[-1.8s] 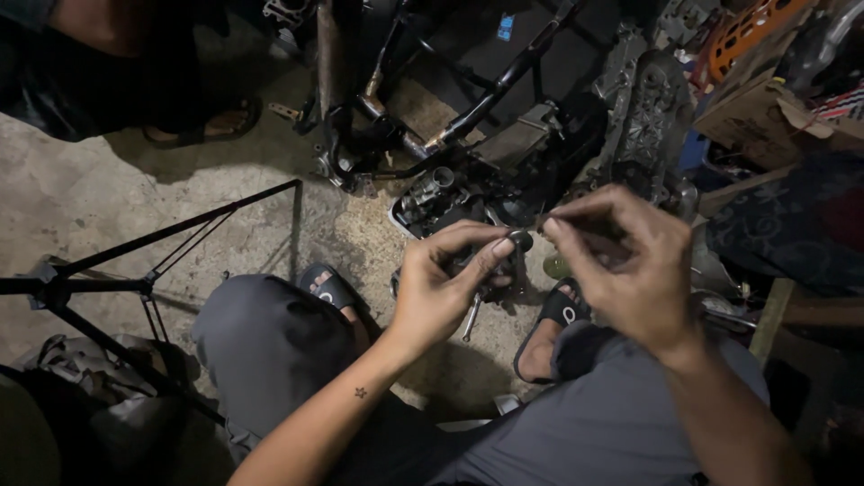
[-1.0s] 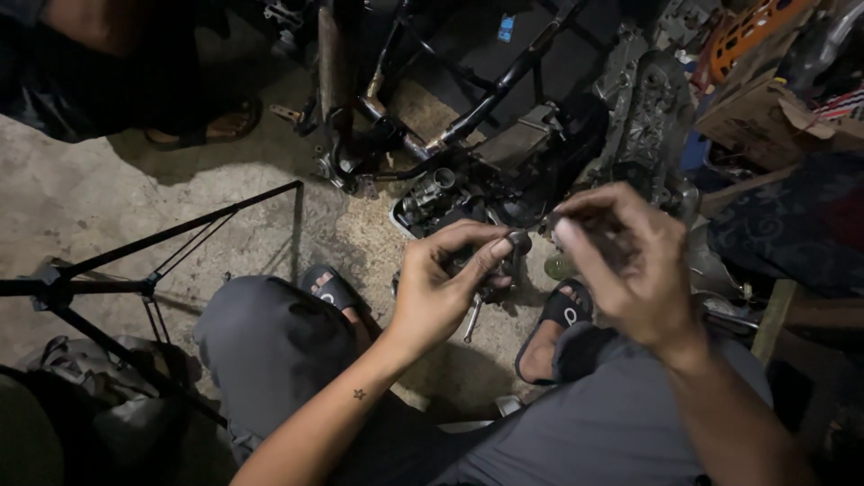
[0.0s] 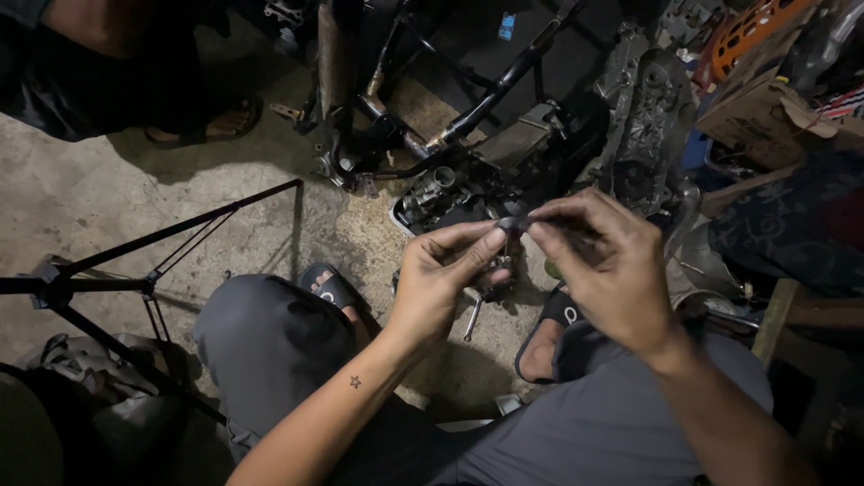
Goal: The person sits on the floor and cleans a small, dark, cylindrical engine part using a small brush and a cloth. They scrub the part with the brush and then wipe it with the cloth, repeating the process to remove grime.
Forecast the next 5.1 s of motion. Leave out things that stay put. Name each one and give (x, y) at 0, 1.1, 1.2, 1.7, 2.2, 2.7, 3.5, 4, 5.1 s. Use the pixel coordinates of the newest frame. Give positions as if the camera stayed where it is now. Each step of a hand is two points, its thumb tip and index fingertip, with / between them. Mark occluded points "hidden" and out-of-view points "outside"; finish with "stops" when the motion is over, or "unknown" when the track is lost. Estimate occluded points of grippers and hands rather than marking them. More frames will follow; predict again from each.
small dark engine valve: (510, 227) (518, 238) (516, 238) (512, 230) (514, 157) (531, 117) (532, 132) (540, 144) (546, 156)
small dark scrubbing tool: (525, 221) (548, 214) (554, 211) (526, 225) (634, 124) (547, 108) (549, 124) (552, 137) (557, 152)
left hand: (502, 234)/(502, 225) (514, 249)/(517, 238) (506, 247)/(514, 237) (506, 244)/(511, 232) (506, 163)/(515, 150) (526, 115)/(523, 105) (534, 136)/(531, 125) (542, 145)/(543, 132) (548, 159)/(552, 146)
right hand: (534, 225)/(532, 221) (554, 222)/(560, 218) (563, 216)/(569, 210) (529, 230)/(537, 225) (635, 134)/(643, 134) (556, 107)/(561, 102) (561, 119)/(559, 116) (563, 136)/(565, 134) (564, 148)/(564, 148)

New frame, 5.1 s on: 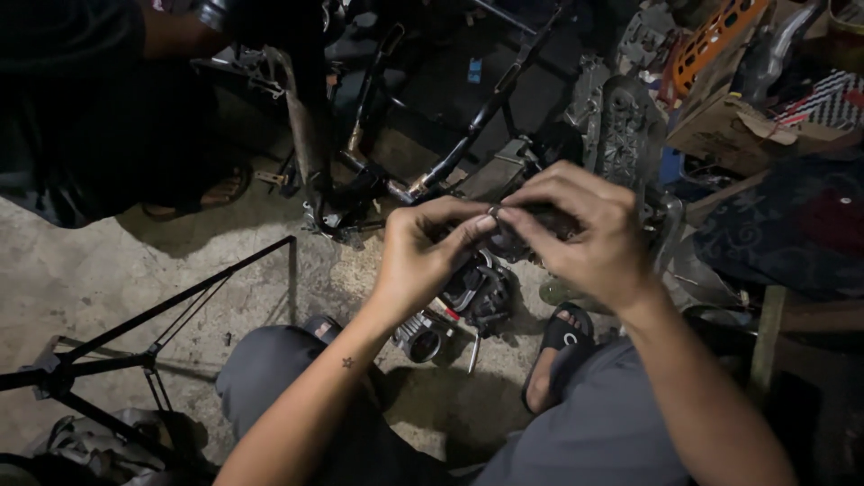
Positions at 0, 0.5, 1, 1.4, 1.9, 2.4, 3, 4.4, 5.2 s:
small dark engine valve: (493, 213) (493, 213) (479, 205) (475, 214) (475, 237) (491, 243) (496, 241) (487, 233) (496, 240)
small dark scrubbing tool: (501, 211) (500, 209) (549, 181) (491, 240) (523, 210) (509, 229) (507, 234) (501, 230) (502, 239)
left hand: (495, 217)/(498, 204) (495, 219)/(497, 205) (476, 213)/(474, 199) (471, 224)/(457, 199) (470, 238)/(474, 223) (483, 241)/(487, 231) (478, 238)/(494, 230) (465, 225)/(481, 221) (465, 234)/(491, 232)
right hand: (507, 206)/(506, 207) (514, 204)/(513, 205) (552, 180)/(552, 172) (487, 250)/(498, 233) (537, 209)/(526, 202) (515, 232)/(525, 229) (516, 232)/(525, 229) (510, 242)/(510, 224) (509, 246)/(514, 236)

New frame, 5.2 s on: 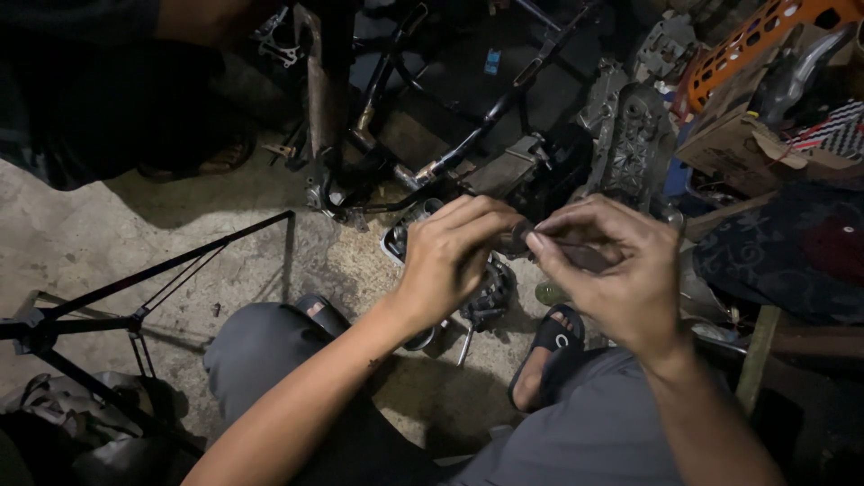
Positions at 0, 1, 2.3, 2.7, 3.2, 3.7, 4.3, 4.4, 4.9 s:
small dark scrubbing tool: (532, 232) (562, 208) (553, 208) (529, 237) (561, 212) (539, 219) (548, 209) (541, 230) (548, 207)
right hand: (538, 240)/(545, 231) (572, 211)/(572, 211) (560, 216)/(565, 226) (540, 233)/(545, 240) (570, 208)/(574, 218) (548, 225)/(560, 226) (557, 220)/(567, 227) (548, 229)/(560, 233) (554, 217)/(561, 228)

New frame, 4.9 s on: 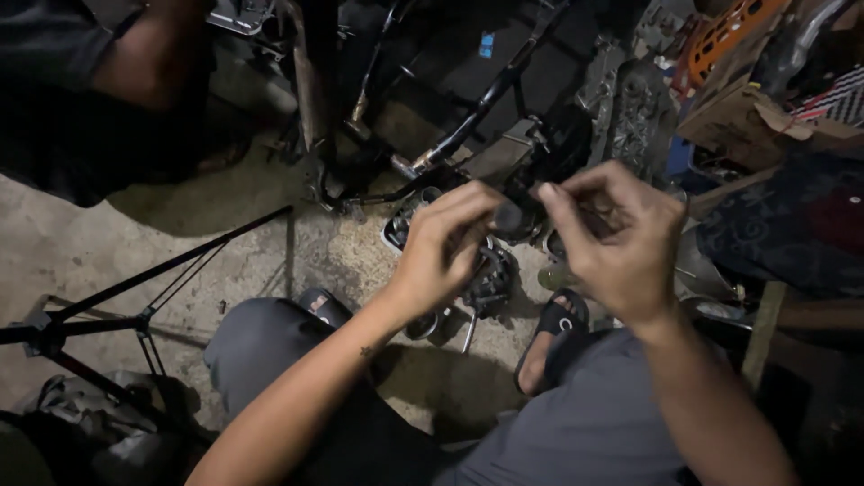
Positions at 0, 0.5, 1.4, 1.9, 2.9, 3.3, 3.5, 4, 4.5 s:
small dark engine valve: (508, 216) (503, 216) (508, 219) (511, 222) (525, 228) stops
small dark scrubbing tool: (537, 190) (527, 204) (534, 201) (526, 209) (529, 209) (533, 213) (523, 216) stops
left hand: (482, 221)/(506, 216) (483, 220)/(504, 218) (495, 217)/(505, 211) (485, 221)/(506, 213) (498, 225)/(521, 222) (505, 227)/(519, 220) stops
right hand: (544, 199)/(552, 211) (534, 202)/(550, 212) (549, 205)/(554, 196) (539, 212)/(547, 203) (535, 214)/(539, 213) (545, 208)/(549, 207) (533, 215)/(536, 215) stops

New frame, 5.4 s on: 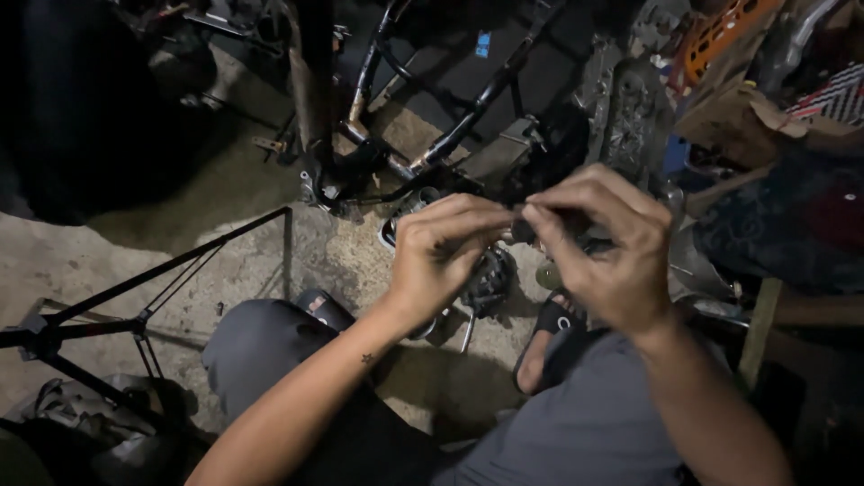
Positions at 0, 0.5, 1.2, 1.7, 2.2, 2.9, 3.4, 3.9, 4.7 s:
small dark scrubbing tool: (521, 208) (519, 215) (513, 221) (551, 195) (517, 217) (518, 212) (524, 215) (532, 211) (518, 227)
left hand: (500, 229)/(516, 221) (501, 229)/(516, 222) (479, 233)/(514, 217) (479, 226)/(513, 215) (474, 237)/(516, 220) (487, 231)/(515, 222) (484, 234)/(519, 225) (478, 244)/(520, 227) (487, 235)/(520, 228)
right hand: (529, 216)/(532, 216) (520, 217)/(527, 217) (519, 218)/(527, 217) (559, 186)/(571, 182) (527, 214)/(536, 212) (519, 212)/(528, 210) (522, 220)/(533, 220) (540, 208)/(549, 206) (522, 217)/(532, 218)

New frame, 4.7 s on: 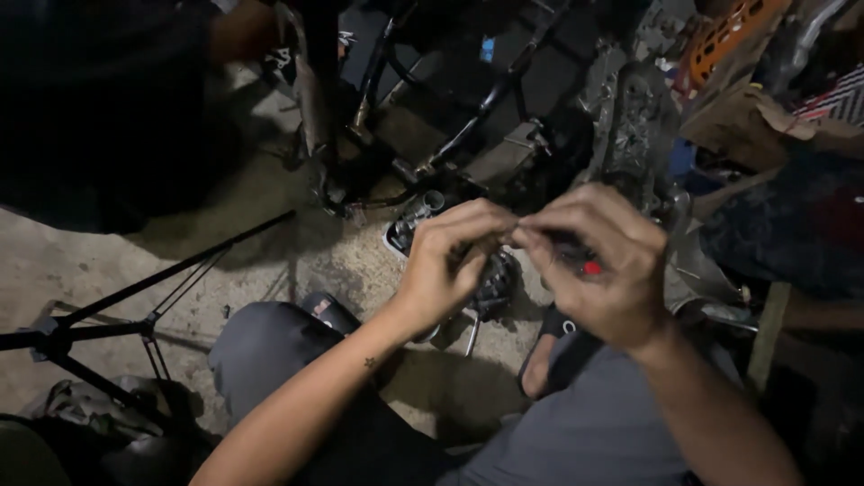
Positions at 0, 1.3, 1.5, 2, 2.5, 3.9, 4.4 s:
small dark scrubbing tool: (518, 228) (565, 194) (539, 206) (520, 211) (559, 183) (542, 208) (525, 211)
left hand: (487, 235)/(520, 229) (475, 242)/(519, 220) (477, 242)/(519, 218) (480, 238)/(519, 218) (493, 230)/(517, 218) (507, 226)/(509, 216) (501, 232)/(517, 220)
right hand: (522, 218)/(532, 218) (575, 183)/(589, 189) (555, 203)/(563, 206) (525, 214)/(533, 213) (559, 177)/(573, 179) (551, 198)/(559, 193) (529, 209)/(541, 204)

